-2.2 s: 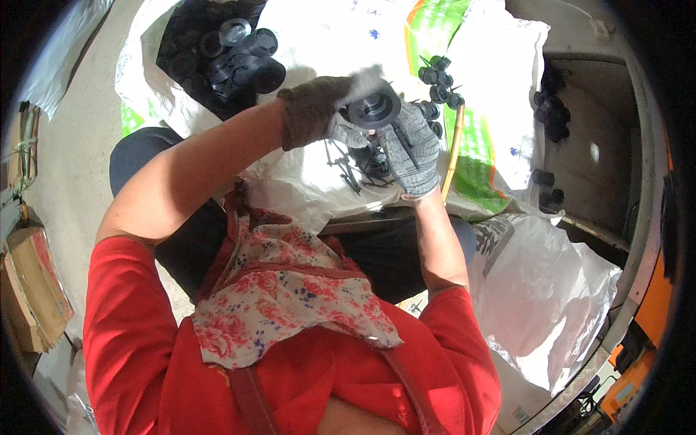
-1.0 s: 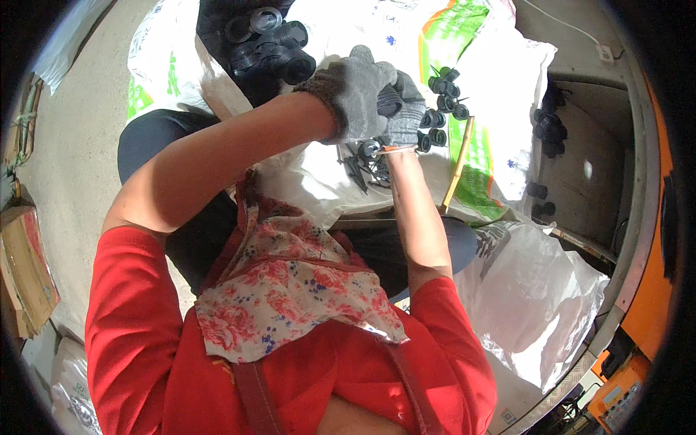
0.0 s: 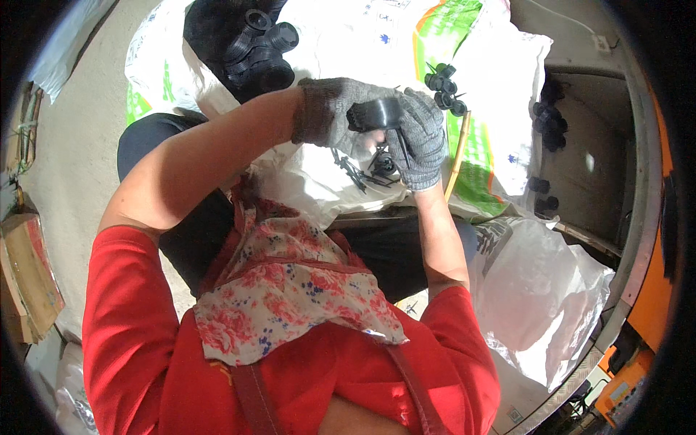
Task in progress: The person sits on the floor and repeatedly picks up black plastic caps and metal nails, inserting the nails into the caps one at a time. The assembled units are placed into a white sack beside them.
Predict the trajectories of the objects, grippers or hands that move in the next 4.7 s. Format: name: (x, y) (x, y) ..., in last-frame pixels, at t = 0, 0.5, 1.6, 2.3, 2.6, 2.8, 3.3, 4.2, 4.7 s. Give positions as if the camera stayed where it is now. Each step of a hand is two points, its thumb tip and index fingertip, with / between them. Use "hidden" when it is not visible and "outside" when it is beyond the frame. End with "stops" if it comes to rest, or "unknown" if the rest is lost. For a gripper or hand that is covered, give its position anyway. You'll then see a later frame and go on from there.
black plastic cap: (375, 114) (431, 161) hidden hidden hidden hidden hidden hidden hidden
black plastic cap: (383, 164) (383, 164) (381, 165) (370, 87) (401, 100) (385, 114) (406, 159) hidden hidden
black plastic cap: hidden hidden hidden hidden hidden hidden hidden (406, 152) (393, 161)
left hand: (380, 156)/(395, 123) (370, 96)/(373, 84) (335, 72)/(321, 40) (372, 99)/(357, 61) (393, 112)/(388, 96) (392, 128)/(399, 107) (389, 114)/(391, 97) (344, 87)/(355, 60) (342, 82)/(341, 40)
right hand: (387, 128)/(391, 104) (417, 133)/(412, 129) (378, 149)/(383, 142) (374, 118)/(378, 117) (374, 120)/(390, 94) (385, 126)/(392, 97) (403, 135)/(395, 146) (350, 145)/(353, 126) (385, 136)/(392, 129)

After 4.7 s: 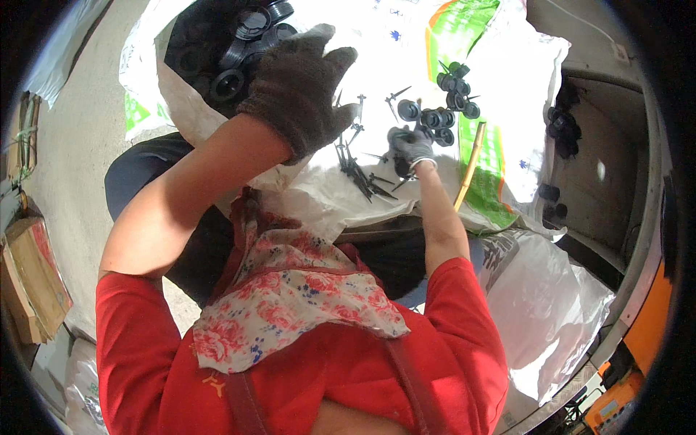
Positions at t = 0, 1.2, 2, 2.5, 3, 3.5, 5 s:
black plastic cap: (403, 165) (394, 112) (441, 179) hidden hidden hidden hidden
black plastic cap: hidden (356, 138) (356, 138) (356, 138) (356, 138) (377, 129) hidden
black plastic cap: hidden hidden hidden hidden (376, 114) (370, 93) hidden
left hand: (352, 99)/(351, 51) (388, 134)/(397, 104) (409, 121)/(408, 98) (398, 148)/(408, 113) (363, 84)/(352, 37) (378, 112)/(365, 98) (385, 156)/(396, 131)
right hand: (396, 140)/(404, 133) (394, 155)/(396, 136) (456, 151)/(446, 154) (400, 109)/(404, 91) (367, 130)/(374, 135) (390, 151)/(405, 128) (385, 145)/(380, 128)

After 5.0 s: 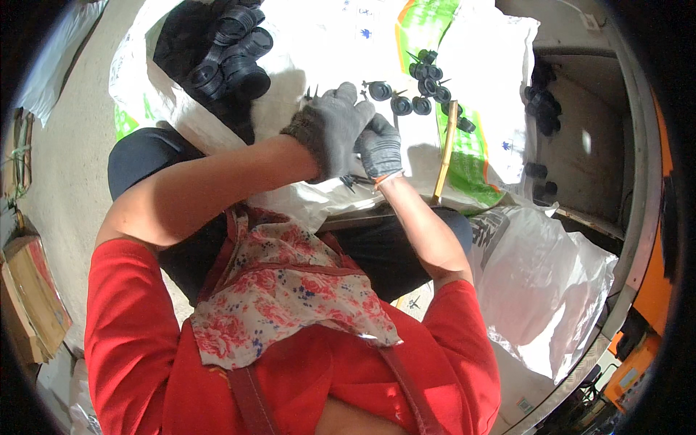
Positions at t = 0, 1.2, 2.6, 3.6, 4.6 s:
bamboo stick: (446, 152) (446, 152) (446, 152) (473, 196) (516, 235)
black plastic cap: (380, 90) (340, 87) hidden hidden hidden
left hand: (357, 139)/(366, 114) (334, 76)/(332, 81) (313, 58)/(317, 26) (321, 111)/(321, 63) (321, 102)/(321, 52)
right hand: (361, 134)/(354, 118) (355, 107)/(355, 95) (381, 135)/(400, 105) (452, 258)/(464, 242) (515, 227)/(511, 211)

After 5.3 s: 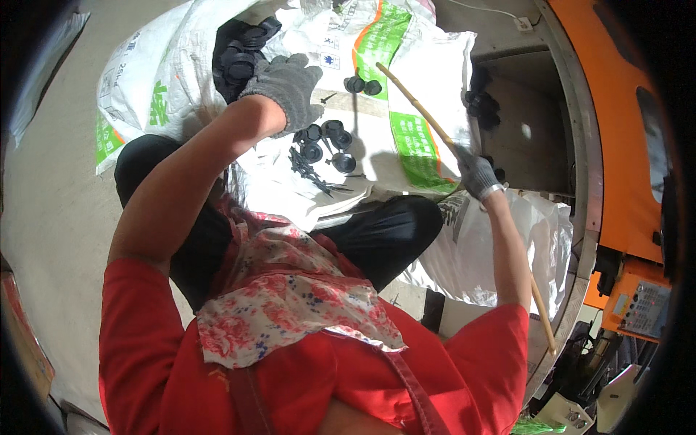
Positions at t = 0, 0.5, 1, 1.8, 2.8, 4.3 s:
bamboo stick: (470, 169) (454, 209) (409, 195) (429, 144) stops
black plastic cap: (372, 87) (349, 125) (353, 125) (346, 117) (340, 105) hidden
left hand: (316, 106)/(312, 69) (319, 106)/(316, 70) (312, 107)/(306, 75) (295, 97)/(287, 73) (341, 108)/(331, 95) (326, 115)/(324, 97)
right hand: (464, 162)/(457, 146) (479, 239)/(469, 220) (407, 251)/(406, 245) (345, 127)/(351, 111) (337, 140)/(335, 121) (354, 129)/(350, 109)

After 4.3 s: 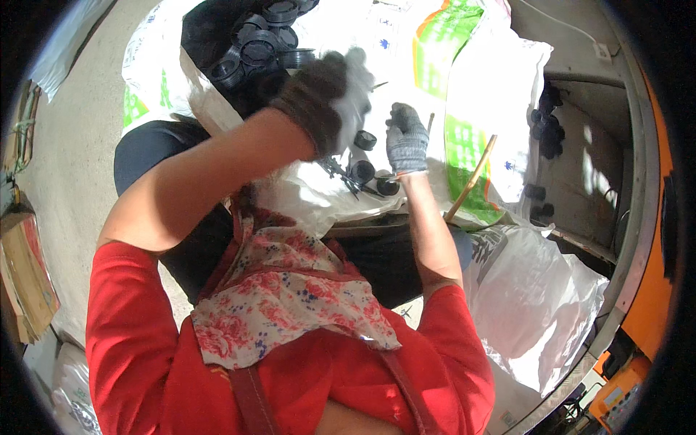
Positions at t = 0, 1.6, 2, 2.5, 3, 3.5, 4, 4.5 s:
black plastic cap: hidden (378, 144) (403, 182) (453, 171) hidden hidden hidden hidden
black plastic cap: hidden hidden hidden (356, 143) (356, 143) (376, 141) (396, 140) (371, 142)
black plastic cap: hidden hidden hidden (337, 125) (348, 121) (360, 116) (372, 111) hidden
left hand: (353, 113)/(352, 92) (371, 171)/(382, 149) (394, 144)/(409, 127) (389, 70)/(385, 61) (344, 102)/(342, 73) (344, 96)/(336, 60) (381, 121)/(374, 99) (377, 156)/(388, 126)
right hand: (394, 129)/(393, 106) (377, 148)/(381, 119) (392, 157)/(386, 150) (481, 142)/(460, 152) (378, 96)/(392, 65) (353, 150)/(362, 137) (383, 154)/(390, 122) (392, 144)/(398, 126)

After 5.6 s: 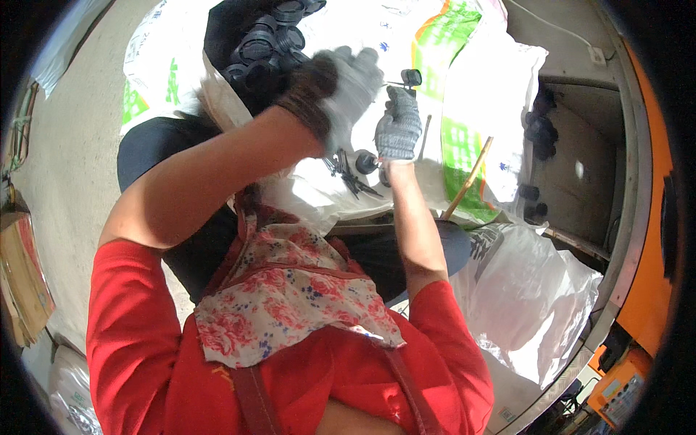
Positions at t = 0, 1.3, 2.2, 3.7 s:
black plastic cap: hidden (400, 116) (402, 159) hidden
black plastic cap: (367, 162) hidden (398, 135) hidden
left hand: (352, 101)/(363, 70) (396, 121)/(393, 121) (404, 121)/(408, 133) (212, 33)/(209, 14)
right hand: (387, 109)/(387, 92) (387, 144)/(393, 125) (441, 130)/(416, 108) (359, 174)/(353, 151)

